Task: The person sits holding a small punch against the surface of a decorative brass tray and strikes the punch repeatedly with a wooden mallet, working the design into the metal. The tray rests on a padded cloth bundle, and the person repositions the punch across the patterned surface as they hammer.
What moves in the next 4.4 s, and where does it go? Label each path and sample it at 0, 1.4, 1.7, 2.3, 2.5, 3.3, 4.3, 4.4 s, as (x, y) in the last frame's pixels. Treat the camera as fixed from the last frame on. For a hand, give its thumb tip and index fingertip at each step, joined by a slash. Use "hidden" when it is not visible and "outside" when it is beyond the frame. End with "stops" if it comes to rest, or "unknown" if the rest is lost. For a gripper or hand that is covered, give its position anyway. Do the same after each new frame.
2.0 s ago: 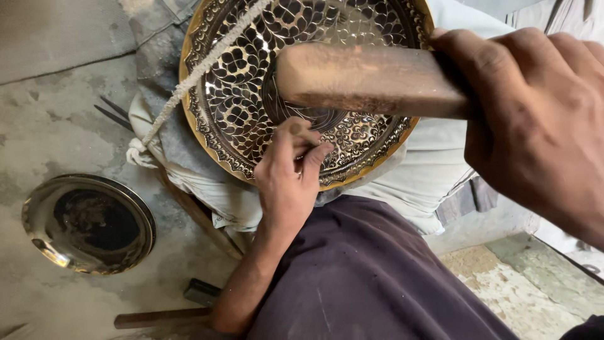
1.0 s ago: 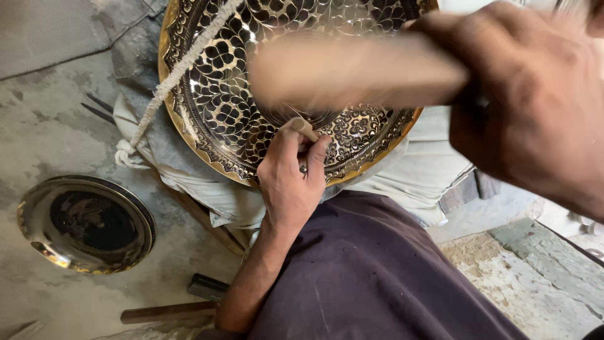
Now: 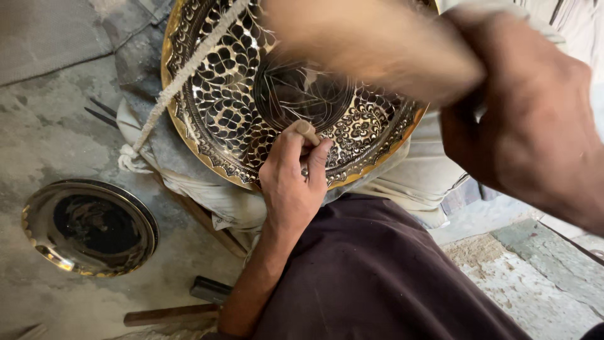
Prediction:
wooden mallet stick: (420, 55) (439, 83) (440, 55) (439, 56) (433, 74) (429, 99) (432, 109) (446, 104)
small metal punch: (311, 135) (317, 134) (320, 130) (322, 131) (323, 131) (324, 133) (329, 139) (332, 134)
left hand: (331, 142)/(314, 137) (334, 145)/(320, 129) (336, 144)/(320, 136) (336, 144)/(322, 126) (336, 144)/(322, 125) (336, 143)/(324, 118) (338, 151)/(330, 126) (340, 151)/(333, 126)
right hand: (463, 105)/(429, 49) (492, 88)/(457, 44) (470, 96)/(447, 39) (477, 93)/(474, 39) (467, 108)/(443, 49) (470, 108)/(463, 63) (481, 118)/(469, 75) (484, 124)/(480, 79)

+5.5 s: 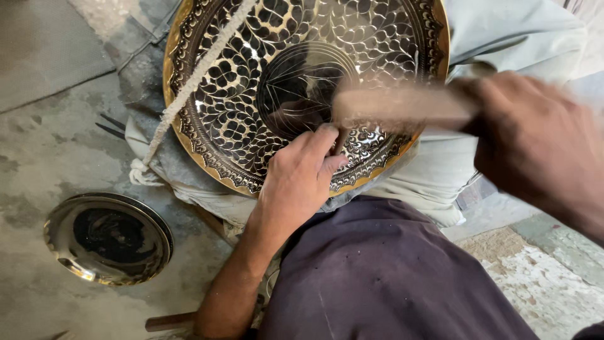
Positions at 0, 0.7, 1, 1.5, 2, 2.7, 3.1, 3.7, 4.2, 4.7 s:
wooden mallet stick: (444, 108) (451, 114) (497, 94) (469, 111) (462, 127) (490, 166) (495, 140) (453, 145) (467, 140) (488, 159)
small metal punch: (341, 141) (341, 141) (346, 137) (347, 138) (348, 141) (373, 151) (348, 144) (351, 145) (357, 144) (357, 146)
left hand: (347, 157)/(338, 129) (349, 158)/(341, 132) (349, 161)/(341, 131) (348, 160)/(345, 131) (347, 161)/(344, 134) (339, 160)/(363, 149) (346, 165)/(343, 141) (343, 165)/(349, 134) (345, 165)/(352, 136) (344, 167)/(351, 141)
right hand: (477, 135)/(479, 82) (485, 135)/(474, 85) (481, 147)/(503, 97) (491, 150)/(498, 109) (484, 157)/(482, 114) (466, 189)/(484, 157) (494, 165)/(512, 131) (470, 161)/(476, 122) (458, 165)/(471, 136) (465, 190)/(468, 155)

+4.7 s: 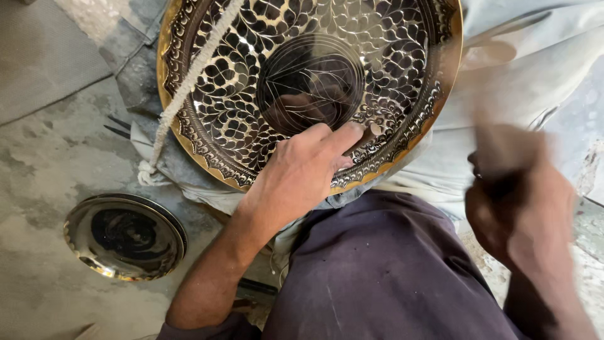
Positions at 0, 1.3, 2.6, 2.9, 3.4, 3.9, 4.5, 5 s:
wooden mallet stick: (505, 146) (490, 118) (554, 63) (551, 3) (460, 14) (401, 46) (417, 49) (375, 88)
small metal punch: (365, 138) (147, 159) (269, 170) (291, 149) (299, 151) (300, 155) hidden hidden
left hand: (351, 160)/(358, 133) (181, 140)/(168, 158) (291, 167)/(276, 168) (310, 146)/(292, 148) (317, 146)/(297, 149) (320, 146)/(303, 159) (323, 151)/(304, 161) (323, 150)/(305, 162)
right hand: (481, 180)/(483, 143) (470, 147)/(487, 119) (508, 102)/(532, 67) (516, 59)/outside (434, 34)/(378, 5) (397, 64)/(319, 44) (391, 77)/(326, 59) (377, 75)/(319, 48)

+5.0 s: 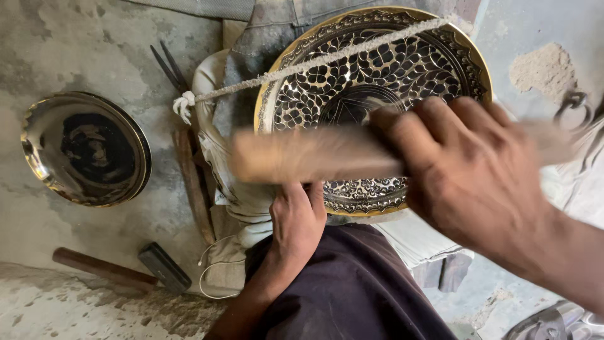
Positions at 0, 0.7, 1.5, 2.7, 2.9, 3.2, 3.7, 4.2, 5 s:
wooden mallet stick: (406, 151) (395, 144) (410, 157) (429, 146) (417, 144) (434, 158) (469, 199) (490, 215) (510, 211)
small metal punch: hidden (306, 173) hidden (310, 171) (306, 170) (305, 174) (211, 232) (148, 270) hidden
left hand: (324, 176)/(303, 178) (324, 179)/(306, 173) (325, 180)/(308, 179) (324, 173)/(311, 169) (324, 174)/(309, 175) (320, 176)/(302, 173) (227, 268)/(224, 270) (152, 271)/(156, 270) (215, 244)/(223, 251)
right hand: (411, 143)/(386, 102) (422, 155)/(408, 117) (430, 154)/(418, 119) (431, 142)/(407, 96) (422, 151)/(393, 100) (415, 161)/(398, 106) (516, 217)/(486, 172) (474, 231)/(474, 204) (482, 246)/(494, 223)

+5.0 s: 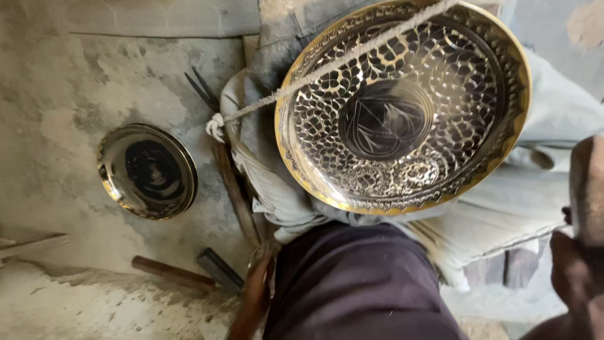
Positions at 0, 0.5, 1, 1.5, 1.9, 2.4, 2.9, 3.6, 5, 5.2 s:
wooden mallet stick: (589, 194) (566, 200) (579, 178) (586, 182) (528, 186) (484, 160) (458, 157) (456, 160) (478, 153) (470, 142)
small metal punch: hidden hidden hidden (268, 196) (339, 161) (352, 167) (350, 166) (352, 170) (344, 163) (345, 161)
left hand: (263, 246)/(271, 253) (293, 238)/(292, 244) (284, 231)/(282, 236) (271, 207)/(263, 200) (356, 181)/(343, 167) (362, 183)/(356, 155) (357, 181)/(352, 159) (358, 181)/(352, 166) (356, 174)/(346, 157) (356, 176)/(346, 162)
right hand: (554, 236)/(569, 209) (537, 240)/(558, 216) (550, 225)/(549, 225) (555, 226)/(564, 210) (529, 212)/(553, 182) (531, 198)/(512, 136) (506, 191)/(479, 130) (500, 186)/(482, 137) (530, 177)/(509, 127) (517, 176)/(493, 136)

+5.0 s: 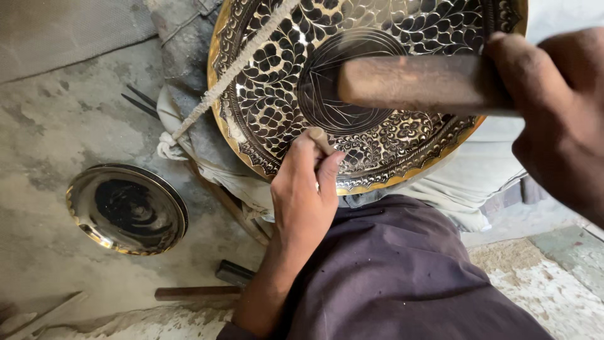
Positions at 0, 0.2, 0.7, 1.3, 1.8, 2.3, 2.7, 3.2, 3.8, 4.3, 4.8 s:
wooden mallet stick: (467, 85) (455, 75) (494, 101) (474, 107) (500, 76) (542, 61) (499, 77) (533, 76) (489, 94) (481, 125) (512, 99)
small metal punch: (323, 143) (323, 139) (345, 138) (346, 141) (346, 137) (349, 137) (350, 137) (353, 137) (355, 137) (355, 139) (352, 133)
left hand: (340, 150)/(323, 135) (340, 151)/(325, 140) (357, 150)/(345, 131) (359, 148)/(346, 131) (359, 147)/(346, 127) (360, 149)/(351, 126) (362, 149)/(352, 127) (362, 150)/(353, 128) (363, 148)/(357, 127) (360, 146)/(357, 122) (362, 140)/(355, 122)
right hand: (533, 94)/(496, 44) (518, 97)/(479, 60) (531, 99)/(528, 44) (529, 127)/(511, 67) (522, 118)/(521, 60) (518, 116)/(539, 32) (523, 111)/(527, 42) (515, 130)/(523, 70) (521, 135)/(519, 74) (535, 149)/(516, 90) (530, 128)/(516, 78)

